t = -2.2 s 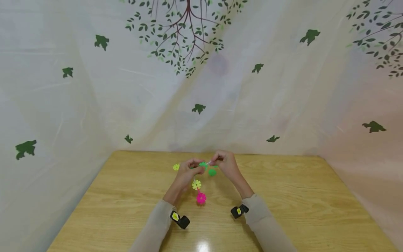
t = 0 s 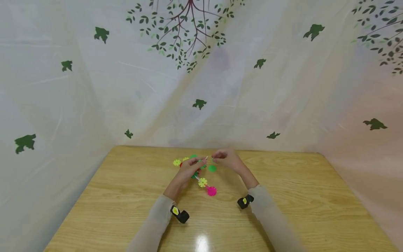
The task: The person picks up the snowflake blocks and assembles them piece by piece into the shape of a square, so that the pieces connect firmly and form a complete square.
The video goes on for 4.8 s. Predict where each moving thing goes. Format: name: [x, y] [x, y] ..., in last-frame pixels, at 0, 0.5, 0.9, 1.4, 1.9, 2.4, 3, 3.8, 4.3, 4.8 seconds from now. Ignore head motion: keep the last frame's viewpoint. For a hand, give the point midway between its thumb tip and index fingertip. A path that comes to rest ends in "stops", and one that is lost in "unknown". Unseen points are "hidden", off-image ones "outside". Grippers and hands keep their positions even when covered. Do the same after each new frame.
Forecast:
chain of linked snowflake blocks: [198, 178] [198, 179] [199, 180] [199, 180] [199, 180] [200, 180] [202, 182] [206, 183] stops
green snowflake block: [213, 168] [212, 168] [216, 171] [213, 156] [212, 156] [211, 157] [209, 157] [208, 158] [205, 159] [205, 160]
right hand: [213, 159] [212, 169] [216, 173] [213, 153] [211, 153] [210, 153] [210, 154] [208, 154] [215, 151] [215, 159]

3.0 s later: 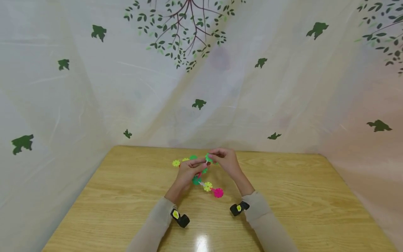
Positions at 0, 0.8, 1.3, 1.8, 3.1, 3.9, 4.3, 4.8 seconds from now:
green snowflake block: [208, 158] [208, 159] [205, 160] [204, 160] [201, 162] stops
green snowflake block: [215, 161] [215, 161] [215, 161] [214, 161] [209, 160] [206, 160] stops
right hand: [209, 155] [208, 155] [214, 151] [215, 160] [210, 160] [208, 161] stops

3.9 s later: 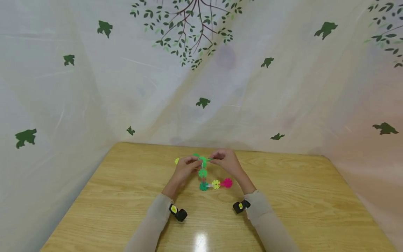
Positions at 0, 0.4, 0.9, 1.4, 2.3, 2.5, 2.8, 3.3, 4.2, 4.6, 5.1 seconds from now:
chain of linked snowflake blocks: [208, 185] [208, 185] [208, 186] [207, 187] [200, 184] [200, 183] [200, 183] [200, 183] [198, 182] [200, 181] [201, 180]
white snowflake block: [203, 167] [203, 168] [203, 168] [203, 169] [196, 166] stops
green snowflake block: [204, 162] [204, 162] [204, 162] [204, 162] [197, 159] stops
green snowflake block: [209, 160] [209, 161] [209, 161] [208, 162] [203, 160] [203, 159] [203, 159] [202, 160] [201, 160] [201, 158] hidden
green snowflake block: hidden hidden hidden hidden [202, 165] [202, 165] [204, 165] [211, 159] [207, 158] stops

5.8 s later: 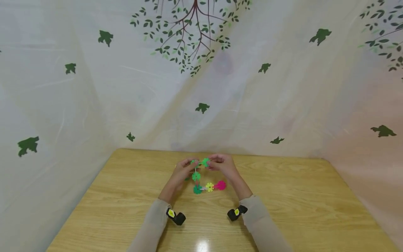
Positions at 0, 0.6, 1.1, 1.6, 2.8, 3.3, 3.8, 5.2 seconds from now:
chain of linked snowflake blocks: [201, 187] [201, 188] [193, 188] [179, 186] [179, 187] [180, 189] [183, 191] [184, 193]
white snowflake block: [195, 171] [195, 172] [189, 172] [175, 170] [175, 173] hidden hidden hidden
green snowflake block: [193, 162] [193, 165] [188, 163] [174, 162] [173, 165] [173, 166] [177, 167] [180, 168]
green snowflake block: [205, 162] [204, 163] [201, 163] [187, 162] [185, 163] [185, 163] [190, 166] [192, 167]
yellow snowflake block: hidden hidden hidden [189, 166] [194, 169] [202, 170] [197, 164] [198, 166]
left hand: [199, 161] [201, 163] [198, 163] [184, 161] [185, 163] [186, 165] [190, 167] [192, 167]
right hand: [208, 161] [207, 162] [205, 164] [205, 160] [195, 171] [202, 170] [199, 165] [199, 168]

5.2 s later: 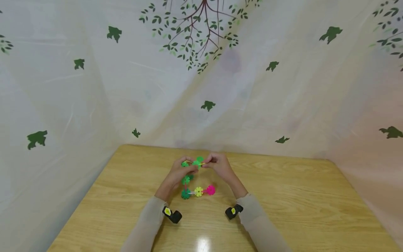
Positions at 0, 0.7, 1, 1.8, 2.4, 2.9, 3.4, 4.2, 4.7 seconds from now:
chain of linked snowflake blocks: [188, 190] [187, 191] [187, 191] [187, 193] [187, 193] [188, 193] [189, 192] [189, 193] [196, 195]
white snowflake block: hidden [181, 176] [180, 177] [180, 178] [180, 179] [181, 179] [182, 179] [182, 180] [188, 183]
green snowflake block: [184, 165] [180, 165] [178, 164] hidden hidden hidden hidden hidden [186, 178]
green snowflake block: [196, 164] [191, 164] [190, 164] [188, 165] [189, 165] [190, 165] [190, 164] [190, 165] hidden
green snowflake block: [200, 160] [200, 160] [200, 160] [202, 163] [208, 162] [204, 162] stops

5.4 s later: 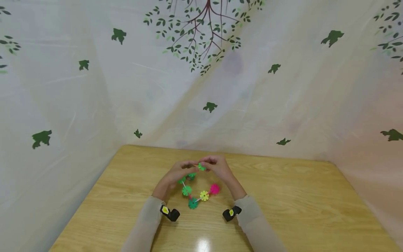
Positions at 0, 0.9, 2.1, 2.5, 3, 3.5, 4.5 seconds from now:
white snowflake block: [184, 185] [178, 181] [179, 184] [181, 185] [189, 188] [189, 190] [190, 195]
green snowflake block: [181, 181] [175, 177] [176, 180] [177, 181] [183, 186] [184, 187] [184, 193]
green snowflake block: hidden [183, 170] [184, 171] [185, 171] [188, 174] [187, 175] [187, 180]
green snowflake block: [202, 167] [194, 159] [193, 161] [193, 160] [192, 162] [192, 163] [191, 167]
red snowflake block: hidden [190, 169] [193, 171] [200, 169] [202, 163] [201, 165] [197, 167]
left hand: [200, 166] [192, 162] [192, 164] [191, 162] [192, 164] [192, 165] [190, 168]
right hand: [201, 162] [199, 165] [196, 172] [200, 169] [202, 164] [201, 166] [197, 170]

